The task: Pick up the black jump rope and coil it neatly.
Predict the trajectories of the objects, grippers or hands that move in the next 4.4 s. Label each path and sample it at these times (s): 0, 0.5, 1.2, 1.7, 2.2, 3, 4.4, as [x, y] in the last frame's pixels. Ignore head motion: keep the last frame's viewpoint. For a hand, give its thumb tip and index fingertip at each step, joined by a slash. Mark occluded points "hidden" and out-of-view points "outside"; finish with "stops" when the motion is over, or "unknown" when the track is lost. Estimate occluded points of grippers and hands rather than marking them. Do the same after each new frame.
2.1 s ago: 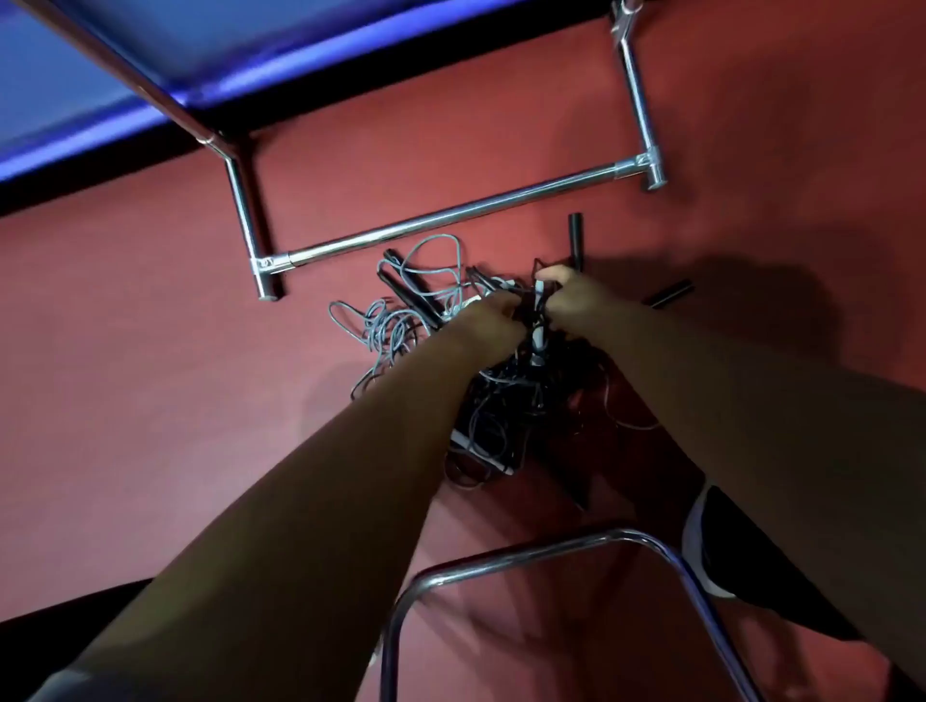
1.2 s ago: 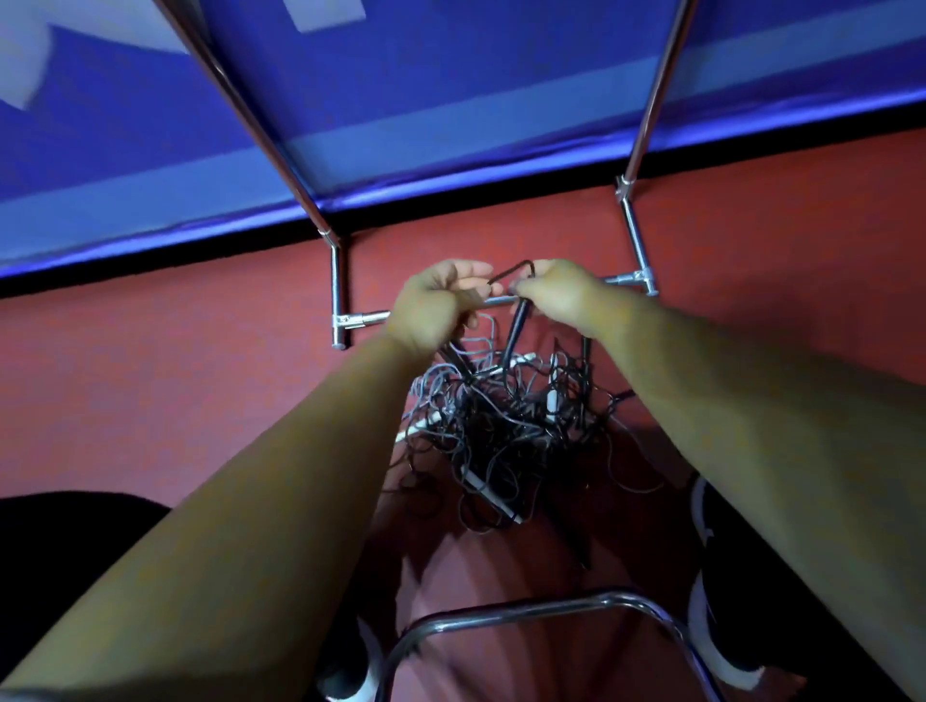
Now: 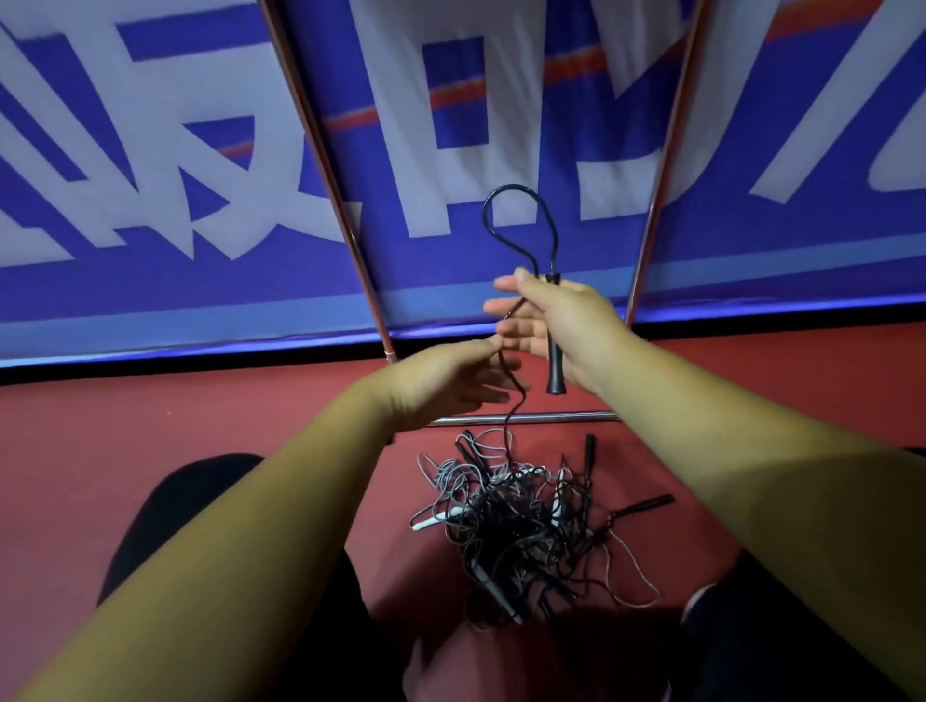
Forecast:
black jump rope: [553, 327] [557, 336] [522, 355] [515, 259] [529, 46] outside [543, 237]
left hand: [508, 340]/[524, 368] [512, 396]/[518, 385] [436, 284]/[437, 278] [487, 341]/[509, 321] outside/[460, 8] unknown
right hand: [518, 275]/[498, 291] [554, 281]/[529, 290] [488, 312]/[473, 339] [486, 147]/[471, 169] outside unknown

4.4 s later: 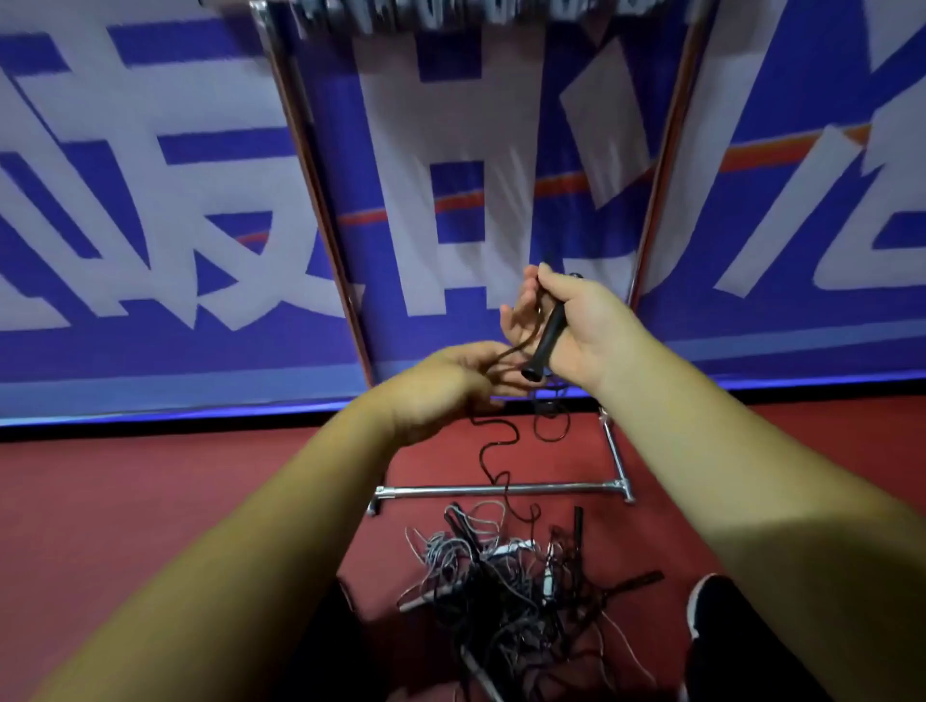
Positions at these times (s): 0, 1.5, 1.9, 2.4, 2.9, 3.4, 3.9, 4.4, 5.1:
black jump rope: [540, 355] [584, 415] [579, 438] [583, 409] [574, 439] [549, 427] [570, 411] [566, 452] [565, 454]
left hand: [492, 404]/[531, 373] [553, 438]/[557, 444] [474, 365]/[483, 362] [547, 489]/[567, 483] [472, 354]/[482, 360] [472, 352]/[488, 354] [513, 489]/[551, 480] [544, 428]/[552, 431] [513, 422]/[517, 393]
right hand: [533, 273]/[520, 278] [567, 361]/[546, 368] [539, 422]/[522, 437] [565, 359]/[555, 353] [538, 431]/[511, 434] [517, 401]/[509, 401] [558, 358]/[556, 362] [567, 397]/[556, 412] [520, 432]/[523, 446]

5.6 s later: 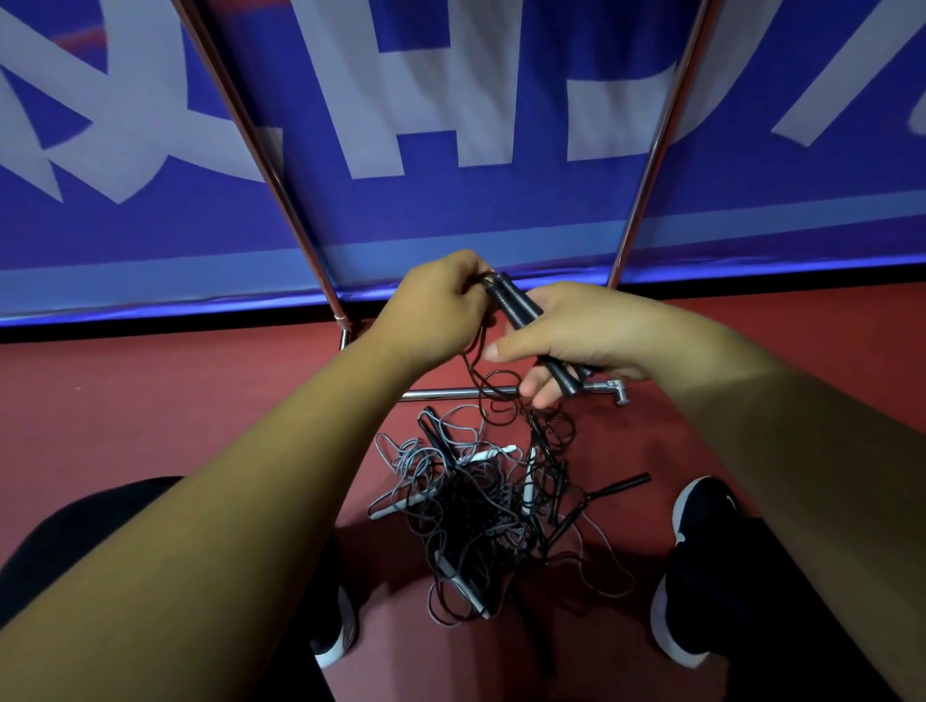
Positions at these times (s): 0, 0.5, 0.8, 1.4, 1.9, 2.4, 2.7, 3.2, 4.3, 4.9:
black jump rope: [530, 333] [520, 281] [518, 267] [524, 263] [593, 233] [593, 244] [599, 220] [581, 221] [503, 370] [541, 252]
left hand: [478, 288]/[494, 293] [485, 260]/[487, 271] [481, 246]/[488, 242] [498, 239]/[500, 246] [536, 308]/[553, 347] [552, 335]/[533, 343] [528, 300]/[506, 329] [480, 311]/[470, 318] [489, 351]/[509, 347] [472, 284]/[455, 288]
right hand: [482, 357]/[505, 339] [534, 283]/[540, 300] [497, 280]/[495, 271] [509, 280]/[509, 279] [559, 188]/[536, 203] [558, 189]/[525, 212] [576, 166]/[545, 173] [541, 192]/[530, 201] [532, 410]/[534, 426] [518, 280]/[511, 270]

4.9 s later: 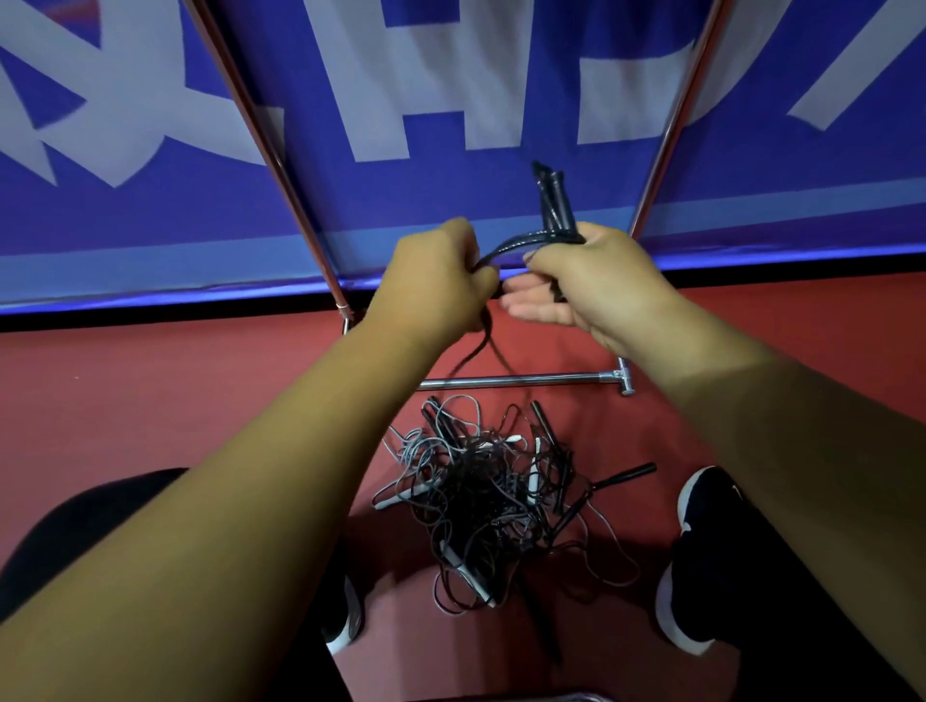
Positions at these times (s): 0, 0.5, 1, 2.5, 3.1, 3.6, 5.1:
black jump rope: [557, 236] [522, 266] [511, 266] [515, 270] [517, 375] [534, 305] [549, 230]
left hand: [485, 270]/[468, 273] [543, 207]/[533, 246] [517, 211]/[499, 253] [519, 308]/[524, 332] [509, 296]/[501, 291] [503, 312]/[517, 299] [519, 237]/[541, 297]
right hand: [532, 266]/[525, 256] [549, 286]/[535, 285] [504, 295]/[520, 269] [525, 286]/[519, 299] [551, 391]/[551, 424] [565, 336]/[558, 333] [548, 228]/[535, 240]

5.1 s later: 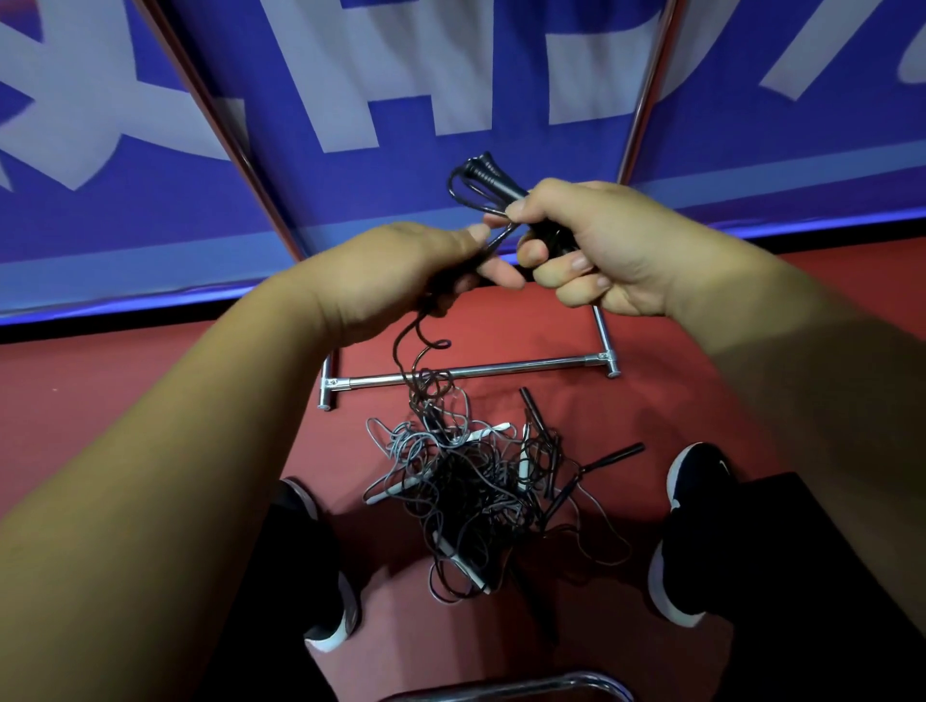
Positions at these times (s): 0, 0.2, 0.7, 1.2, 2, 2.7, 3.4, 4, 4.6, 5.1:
black jump rope: [515, 211] [523, 209] [493, 285] [472, 286] [504, 292] [532, 206] [526, 199] [537, 202] [482, 303] [514, 346]
left hand: [484, 220]/[510, 281] [497, 256]/[508, 286] [498, 330]/[480, 365] [472, 296]/[483, 284] [489, 369]/[480, 341] [493, 291]/[499, 266] [482, 265]/[467, 267] [496, 356]/[512, 344] [473, 285]/[480, 272] [502, 296]/[513, 288]
right hand: [514, 209]/[503, 223] [514, 198]/[499, 223] [503, 291]/[503, 301] [503, 311]/[499, 309] [525, 303]/[526, 318] [535, 165]/[514, 205] [526, 183]/[502, 207] [533, 190]/[513, 217] [503, 346]/[525, 344] [521, 371]/[535, 371]

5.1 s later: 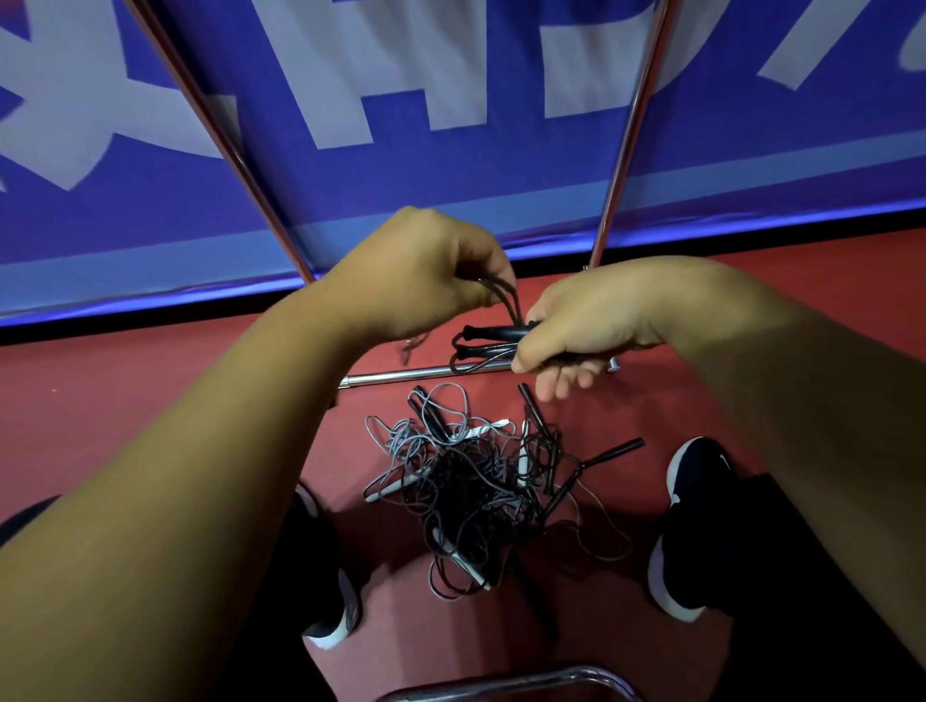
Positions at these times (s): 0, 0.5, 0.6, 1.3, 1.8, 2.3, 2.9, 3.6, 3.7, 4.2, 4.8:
black jump rope: [509, 343] [501, 245] [497, 240] [531, 196] [486, 265] [506, 337] [520, 214] [526, 203] [525, 205] [516, 211] [623, 162]
left hand: [496, 292]/[507, 284] [468, 309]/[470, 317] [464, 288]/[469, 304] [499, 238]/[467, 309] [464, 287]/[450, 312] [490, 310]/[467, 301] [492, 269]/[512, 247] [471, 249]/[456, 235] [467, 285]/[464, 253] [436, 263]/[438, 279] [371, 299]/[358, 289]
right hand: [516, 367]/[531, 368] [502, 284]/[501, 269] [482, 263]/[493, 261] [515, 165]/[521, 211] [487, 268]/[509, 286] [514, 354]/[527, 357] [515, 228]/[514, 226] [522, 178]/[522, 211] [523, 178]/[523, 212] [508, 192]/[521, 219] [620, 130]/[618, 165]

